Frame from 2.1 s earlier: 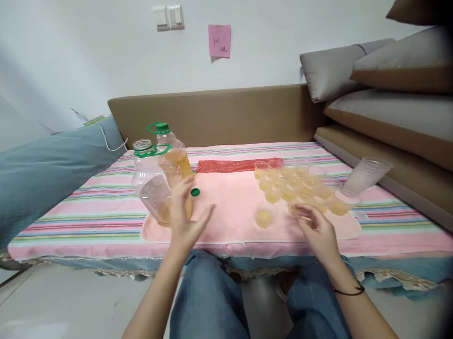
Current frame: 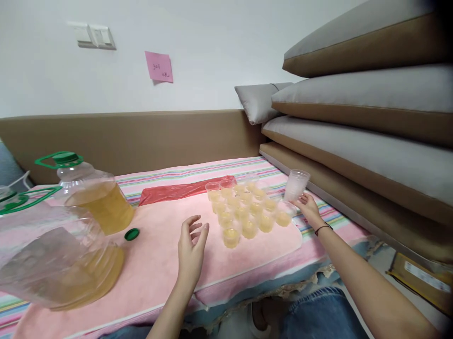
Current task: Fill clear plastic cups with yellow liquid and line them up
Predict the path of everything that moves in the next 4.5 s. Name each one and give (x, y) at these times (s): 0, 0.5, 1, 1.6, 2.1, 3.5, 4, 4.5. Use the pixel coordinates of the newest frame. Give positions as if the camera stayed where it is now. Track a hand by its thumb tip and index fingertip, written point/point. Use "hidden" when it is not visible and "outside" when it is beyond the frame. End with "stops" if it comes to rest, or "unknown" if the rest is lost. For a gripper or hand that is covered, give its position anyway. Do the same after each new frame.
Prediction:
large open plastic bottle with green handle and pink label: (57, 256) (57, 256) (57, 256) (57, 256) (57, 256) (57, 256) (57, 256) (69, 254)
clear plastic cup: hidden hidden hidden (206, 243) (196, 247) (207, 252) stops
stack of clear plastic cups: (295, 187) (309, 182) (228, 276) (220, 287) (300, 220) (306, 208) (306, 208) hidden
left hand: (206, 223)/(199, 219) (200, 224)/(196, 220) (201, 246)/(197, 226) (196, 257)/(183, 228) (192, 242)/(169, 224) (191, 295)/(194, 278) (56, 278)/outside (66, 274)/(37, 266)
right hand: (297, 190)/(298, 190) (296, 195)/(305, 193) (241, 303)/(233, 276) (235, 317)/(228, 284) (291, 247)/(294, 234) unknown

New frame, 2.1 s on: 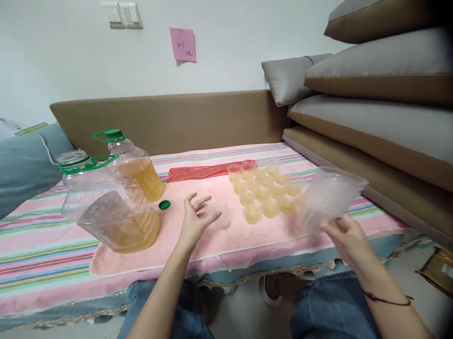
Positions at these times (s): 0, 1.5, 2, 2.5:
large open plastic bottle with green handle and pink label: (110, 207) (110, 207) (110, 207) (119, 211)
clear plastic cup: (221, 217) (229, 223) stops
stack of clear plastic cups: (329, 200) (339, 187) (339, 187) hidden
left hand: (218, 211)/(197, 195) (217, 254)/(219, 242) (117, 225)/(57, 226) (121, 224)/(100, 217)

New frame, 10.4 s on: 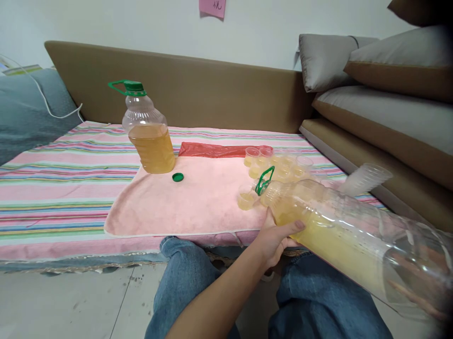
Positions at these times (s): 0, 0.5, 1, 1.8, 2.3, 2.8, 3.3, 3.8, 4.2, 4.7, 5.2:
large open plastic bottle with green handle and pink label: (350, 235) (351, 236) (298, 219) (133, 171) (135, 161) stops
clear plastic cup: (246, 199) (246, 199) (246, 199) (246, 199) (246, 199) (246, 199) (247, 197) (238, 164) (237, 157) stops
left hand: (307, 223)/(291, 201) (306, 228)/(279, 190) (281, 241)/(258, 179) (160, 179)/(76, 168) (166, 167)/(91, 162) (235, 198)/(219, 177) (253, 201)/(234, 176) (242, 163)/(225, 146) (241, 156)/(224, 141) (243, 155)/(225, 142) (241, 161)/(223, 145)

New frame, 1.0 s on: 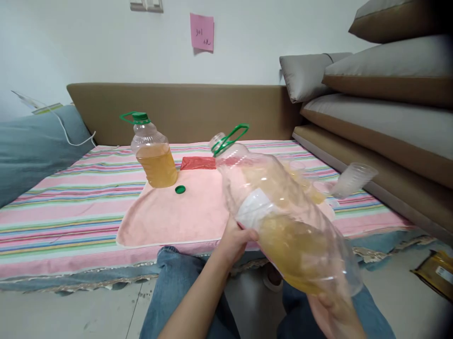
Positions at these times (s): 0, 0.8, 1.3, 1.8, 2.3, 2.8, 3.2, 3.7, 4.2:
large open plastic bottle with green handle and pink label: (285, 218) (143, 187) (144, 179) stops
clear plastic cup: (244, 206) (244, 206) (244, 206) (244, 206) (244, 203) (235, 174) (234, 167) stops
left hand: (262, 234)/(249, 185) (165, 192)/(99, 188) (170, 181)/(110, 182) (232, 205)/(216, 187) (250, 207)/(232, 185) (239, 172)/(223, 158) (238, 165)/(221, 154) (240, 165)/(222, 154) (238, 170)/(220, 158)
right hand: (322, 284)/(330, 237) (291, 251)/(300, 222) (312, 248)/(323, 221) (282, 217)/(277, 210) (266, 225)/(259, 223) (260, 229)/(252, 223) (257, 232)/(250, 222) stops

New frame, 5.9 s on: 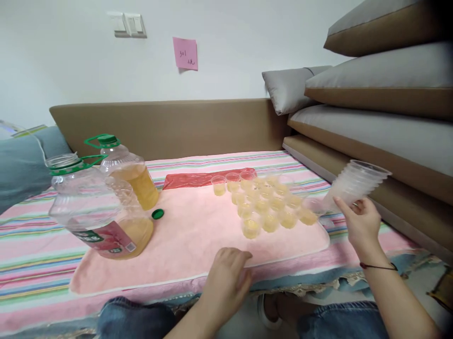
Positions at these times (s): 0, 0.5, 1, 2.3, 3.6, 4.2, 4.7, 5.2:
stack of clear plastic cups: (354, 186) (243, 259) (237, 259) (214, 233) (286, 218) (355, 190) (343, 201) (343, 201)
clear plastic cup: hidden hidden hidden hidden (201, 222) (224, 239) (223, 238) (220, 241)
left hand: (247, 270)/(254, 260) (220, 243)/(216, 221) (205, 230)/(199, 213) (194, 219)/(190, 212) (192, 223)/(177, 212) (228, 242)/(210, 220) (230, 241)/(210, 219) (227, 243)/(207, 220)
right hand: (333, 198)/(344, 198) (255, 286)/(241, 256) (252, 293)/(245, 269) (328, 204)/(353, 200) (284, 239)/(298, 196) (348, 187)/(393, 181) unknown

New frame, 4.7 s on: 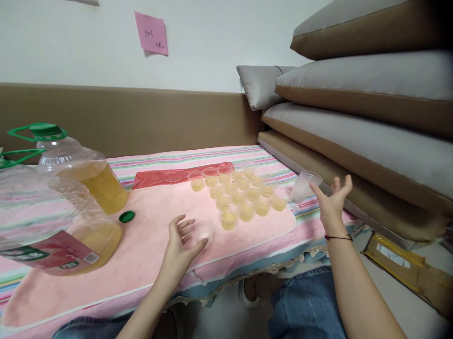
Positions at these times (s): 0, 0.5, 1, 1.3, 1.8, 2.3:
large open plastic bottle with green handle and pink label: (51, 226) (51, 226) (51, 226) (44, 227) (35, 229) outside
clear plastic cup: (201, 235) (197, 239) (202, 238) (205, 238) (205, 236) (193, 242)
left hand: (207, 238)/(186, 218) (204, 240)/(183, 219) (80, 238)/outside (93, 235)/outside (85, 237)/outside outside/(25, 236)

